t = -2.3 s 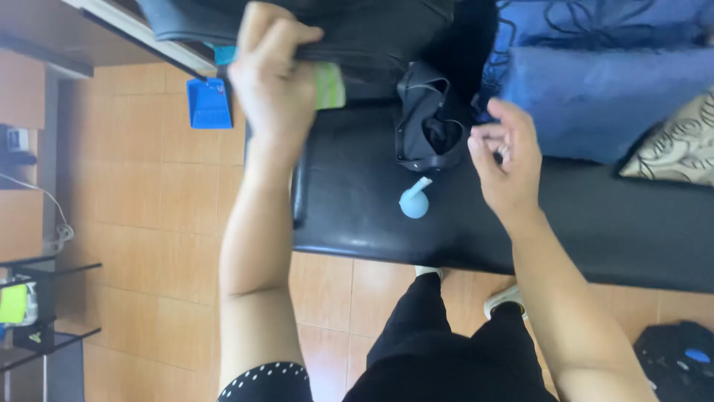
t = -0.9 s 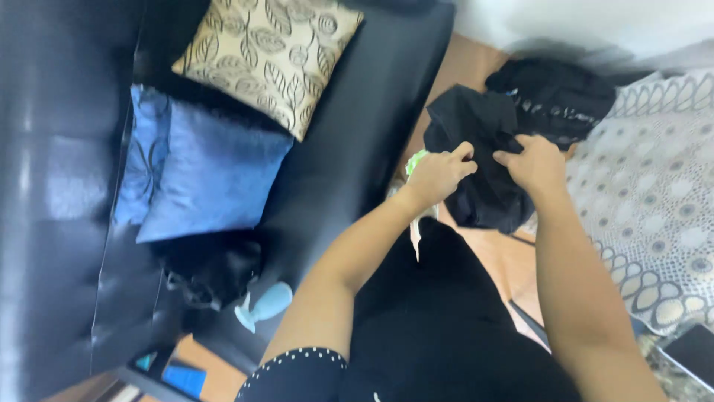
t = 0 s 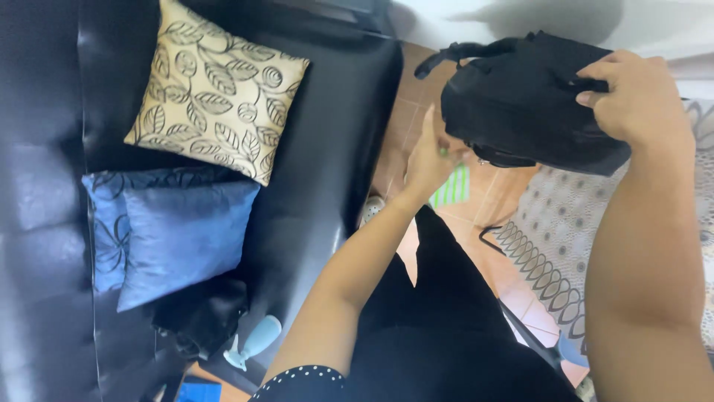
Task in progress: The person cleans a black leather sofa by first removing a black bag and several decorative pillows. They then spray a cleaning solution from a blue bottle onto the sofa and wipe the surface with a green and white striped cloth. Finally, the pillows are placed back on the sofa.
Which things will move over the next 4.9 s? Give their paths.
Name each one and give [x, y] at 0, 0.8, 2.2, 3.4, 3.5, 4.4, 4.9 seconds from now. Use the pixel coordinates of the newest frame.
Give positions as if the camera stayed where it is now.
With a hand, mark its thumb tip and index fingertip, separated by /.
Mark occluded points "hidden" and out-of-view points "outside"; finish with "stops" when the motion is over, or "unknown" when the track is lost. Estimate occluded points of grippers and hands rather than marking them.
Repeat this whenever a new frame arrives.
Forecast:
large black fabric bag: [535, 103] [600, 88] [583, 58] stops
black leather handbag: [203, 318] [203, 318] [203, 318] [221, 310] [220, 312] [184, 350] [242, 283]
green and white striped cloth: [451, 186] [493, 163] [259, 330] [258, 358] [273, 338] [257, 324] [252, 345]
left hand: [467, 156]/[430, 106] [514, 121]/[502, 105] [245, 335]/[253, 324] [241, 356]/[252, 344] [253, 336]/[268, 328] [242, 320]/[237, 315] [256, 342]/[244, 344]
right hand: [586, 97]/[591, 78] [608, 111]/[613, 107] [240, 311]/[241, 306] [245, 314]/[234, 308] [242, 313]/[233, 309] [199, 371]/[192, 359] [262, 308]/[261, 302]

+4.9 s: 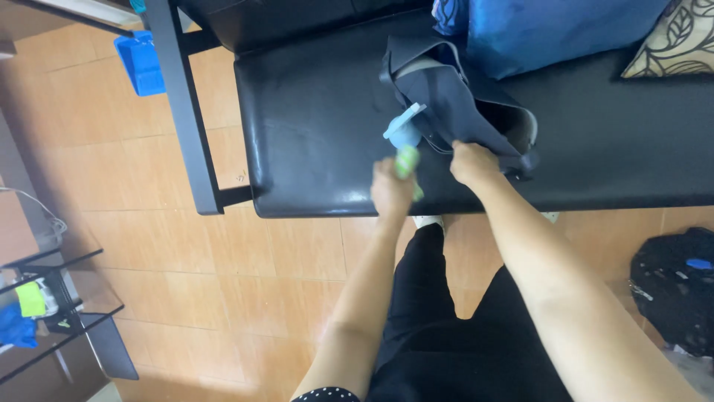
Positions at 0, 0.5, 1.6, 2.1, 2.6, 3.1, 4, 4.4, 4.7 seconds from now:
black leather handbag: [457, 106] [459, 106] outside outside [711, 262] outside outside outside outside
green and white striped cloth: [407, 168] [376, 176] [537, 210] outside outside outside outside outside [703, 269]
left hand: [415, 171]/[403, 156] [381, 168]/[371, 158] [544, 208]/[534, 194] outside outside outside outside outside outside/[692, 241]
right hand: [458, 158]/[455, 149] [448, 139]/[449, 146] outside outside outside outside outside outside outside

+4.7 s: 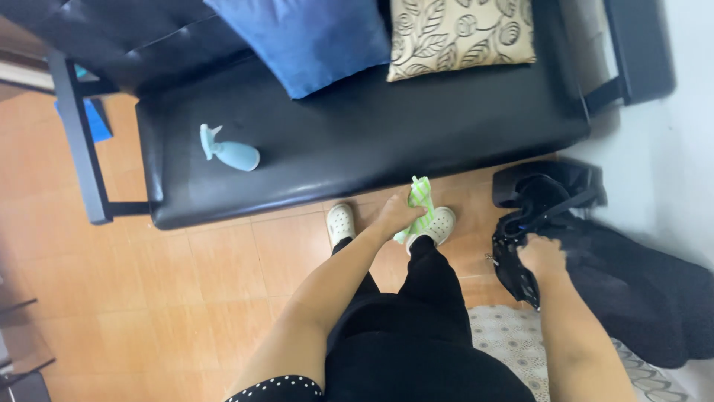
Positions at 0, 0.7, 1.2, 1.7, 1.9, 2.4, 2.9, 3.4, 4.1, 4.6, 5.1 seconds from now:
green and white striped cloth: [419, 205] [196, 210] [186, 172] [201, 34] outside [195, 49] [79, 24] outside outside [164, 59] [374, 103]
blue satin pillow with damask back: [307, 39] [307, 39] [307, 39] [343, 50] [360, 93] [416, 165] [347, 13] [411, 99] outside [382, 138] [586, 73]
blue pillow with black flower pattern: outside outside outside outside outside [237, 2] outside outside outside [179, 2] [425, 29]
left hand: [425, 209]/[414, 188] [204, 205]/[199, 202] [188, 179]/[185, 169] [201, 15]/[193, 12] outside [200, 21]/[190, 1] outside outside outside [169, 10]/outside [402, 62]/[398, 33]
right hand: [522, 246]/[530, 235] [279, 213]/[278, 191] [220, 111]/[207, 70] [264, 88]/[264, 57] [316, 129]/[318, 118] [415, 97]/[446, 95] [183, 49]/[189, 22] [374, 85]/[398, 64] [212, 40]/outside [364, 163]/[398, 135] [583, 131]/[639, 88]

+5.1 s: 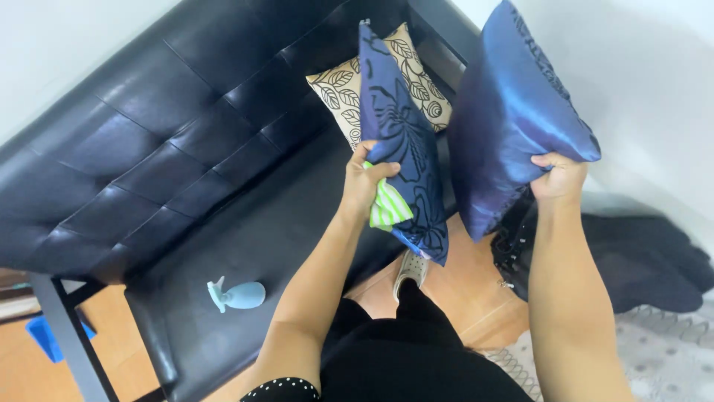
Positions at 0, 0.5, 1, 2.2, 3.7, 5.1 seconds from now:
green and white striped cloth: [388, 203] [432, 183] [449, 170] [481, 101] [420, 106] [244, 305]
light blue spray bottle: [240, 296] [240, 296] [240, 296] [240, 296] [240, 296] [240, 280]
blue satin pillow with damask back: [515, 121] [526, 129] [521, 184] [511, 95] [550, 130] [550, 130]
blue pillow with black flower pattern: [402, 140] [418, 134] [433, 132] [452, 55] [426, 161] [426, 161]
beige leaf-patterned pillow: [357, 95] [357, 95] [357, 95] [357, 95] [387, 107] [390, 132]
left hand: [398, 167]/[386, 150] [441, 150]/[430, 135] [460, 139]/[450, 131] [494, 69]/[482, 47] [410, 83]/[398, 76] [231, 279]/[232, 288]
right hand: [541, 160]/[559, 120] [490, 174]/[504, 144] [478, 175]/[507, 173] [531, 103]/[540, 77] [469, 102]/[470, 91] [254, 297]/[230, 269]

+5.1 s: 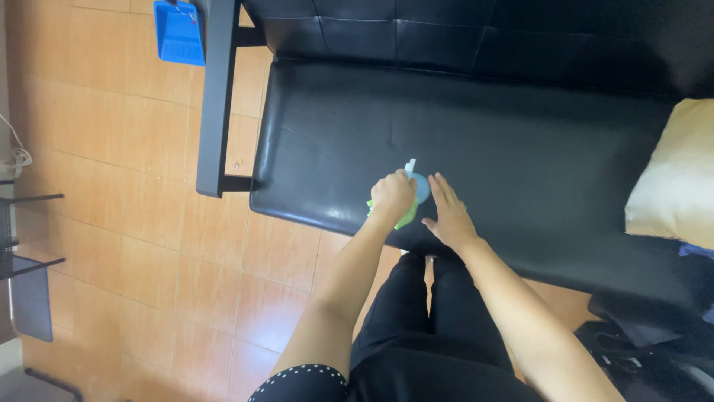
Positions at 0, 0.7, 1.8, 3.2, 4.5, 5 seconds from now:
green and white striped cloth: [402, 212] [430, 182] [292, 158] outside outside outside
light blue spray bottle: [416, 185] [546, 188] [393, 186] outside outside outside
beige leaf-patterned pillow: [677, 173] [677, 173] [677, 173] outside outside outside
left hand: [414, 180]/[402, 184] [401, 132]/[434, 143] [261, 147]/[284, 134] outside outside outside
right hand: [425, 222]/[432, 177] [579, 125]/[586, 122] [371, 136]/[377, 119] outside outside outside

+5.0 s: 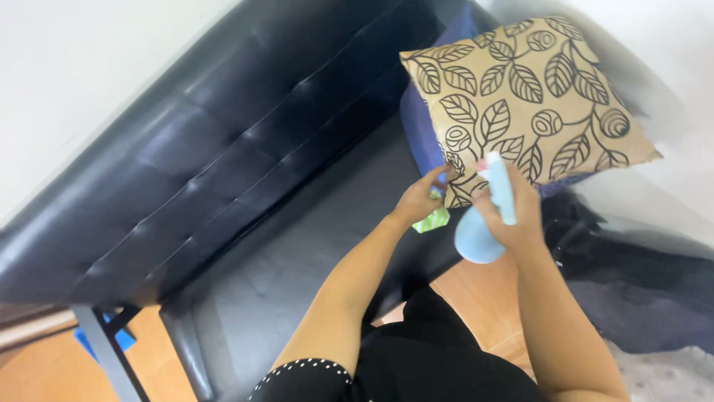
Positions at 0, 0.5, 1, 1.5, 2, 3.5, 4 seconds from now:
green and white striped cloth: [432, 218] [343, 251] [307, 280] [229, 356] [185, 374] outside [54, 209]
light blue spray bottle: [484, 223] [388, 208] [351, 273] [276, 376] [248, 322] [103, 279] [199, 171]
left hand: [441, 203]/[447, 168] [339, 248]/[330, 241] [307, 283]/[297, 275] [234, 358]/[231, 342] [166, 385]/[177, 361] outside [51, 220]/[30, 214]
right hand: [477, 195]/[482, 168] [368, 166]/[367, 157] [321, 257]/[313, 243] [245, 360]/[241, 345] [235, 322]/[239, 295] [81, 260]/[73, 253] [177, 145]/[168, 133]

